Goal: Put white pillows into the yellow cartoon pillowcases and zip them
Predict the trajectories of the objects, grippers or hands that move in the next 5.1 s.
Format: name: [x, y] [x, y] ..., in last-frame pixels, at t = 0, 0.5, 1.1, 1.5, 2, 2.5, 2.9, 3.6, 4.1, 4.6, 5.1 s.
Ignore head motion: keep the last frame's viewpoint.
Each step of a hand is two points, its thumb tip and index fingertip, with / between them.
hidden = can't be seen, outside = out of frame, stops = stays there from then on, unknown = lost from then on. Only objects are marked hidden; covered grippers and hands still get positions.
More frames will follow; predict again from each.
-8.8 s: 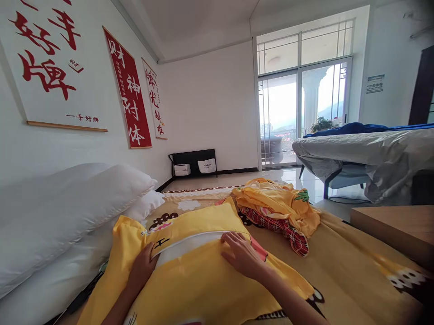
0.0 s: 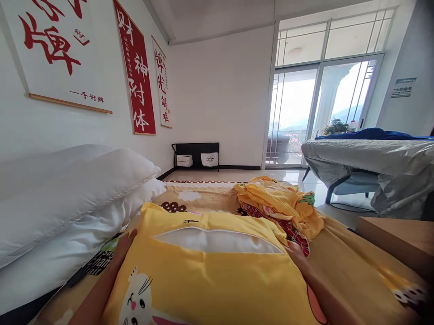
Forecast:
left hand: [140, 229]/[141, 240] [135, 232]/[133, 241] [161, 228]/[163, 214] [187, 234]/[189, 219] [175, 235]/[181, 225] [178, 251]/[178, 248] [182, 224]/[178, 231] [184, 228]/[183, 233] [180, 218]/[183, 215] [179, 221]/[180, 226] [178, 235]/[173, 245]
right hand: [272, 235]/[270, 242] [268, 235]/[271, 242] [251, 225]/[250, 216] [239, 239]/[242, 223] [264, 247]/[257, 231] [250, 259]/[245, 249] [252, 238]/[251, 241] [247, 237]/[245, 236] [250, 240]/[244, 227] [254, 236]/[250, 229] [251, 249]/[250, 246]

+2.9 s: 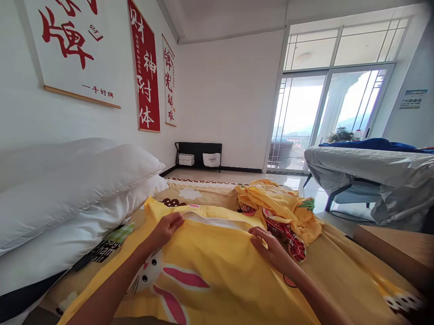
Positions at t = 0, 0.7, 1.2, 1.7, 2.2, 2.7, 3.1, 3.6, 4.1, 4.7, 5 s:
yellow rabbit pillowcase with white pillow: [210, 262] [208, 264] [204, 261] [210, 260] [206, 261] [207, 259] [210, 257] [213, 254] [214, 272] [208, 264] [207, 260]
left hand: [184, 219]/[180, 227] [185, 224]/[184, 229] [182, 215]/[184, 212] [181, 217]/[182, 221] [180, 230]/[174, 239] [183, 230]/[171, 244] [196, 241]/[183, 255] [185, 213]/[176, 225] [187, 235]/[181, 247] [152, 241]/[149, 246] [146, 243]/[148, 241]
right hand: [251, 237]/[249, 241] [246, 237]/[244, 237] [248, 240]/[243, 228] [253, 236]/[249, 229] [249, 248]/[248, 246] [263, 244]/[256, 244] [235, 250]/[238, 261] [248, 226]/[252, 240] [247, 246]/[252, 262] [274, 247]/[270, 247] [281, 252]/[278, 251]

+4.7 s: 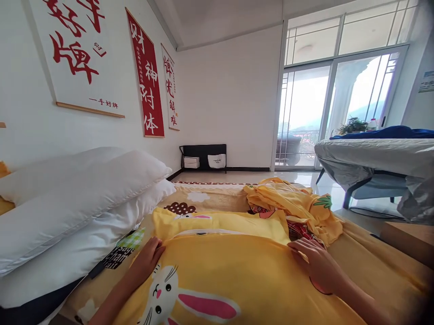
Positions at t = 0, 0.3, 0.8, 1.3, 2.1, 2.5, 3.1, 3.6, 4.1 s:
left hand: [164, 246]/[161, 252] [159, 248]/[160, 246] [176, 254]/[181, 247] [174, 241]/[174, 246] [267, 289]/[255, 264] [312, 314]/[292, 276] [301, 272]/[311, 272] [310, 278]/[312, 275] [303, 271]/[309, 274]
right hand: [292, 249]/[288, 249] [301, 254]/[297, 254] [306, 271]/[301, 265] [305, 266]/[295, 252] [305, 285]/[295, 276] [321, 286]/[311, 291] [319, 276]/[311, 265] [308, 271]/[301, 267] [305, 270]/[300, 269]

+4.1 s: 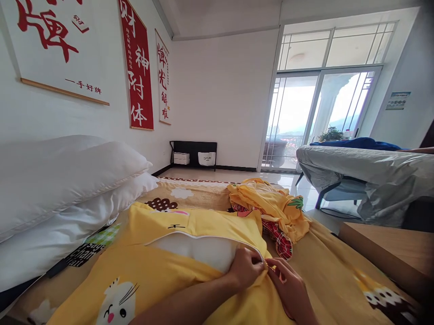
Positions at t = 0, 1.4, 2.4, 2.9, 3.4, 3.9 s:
left hand: [265, 266]/[270, 269] [265, 274]/[261, 260] [263, 273]/[269, 273] [266, 275]/[267, 273] [265, 267]/[267, 267] [263, 266]/[266, 266]
right hand: [266, 266]/[264, 264] [265, 266]/[265, 275] [263, 269]/[264, 279] [265, 269]/[262, 277] [263, 267]/[264, 275] [265, 265]/[265, 272]

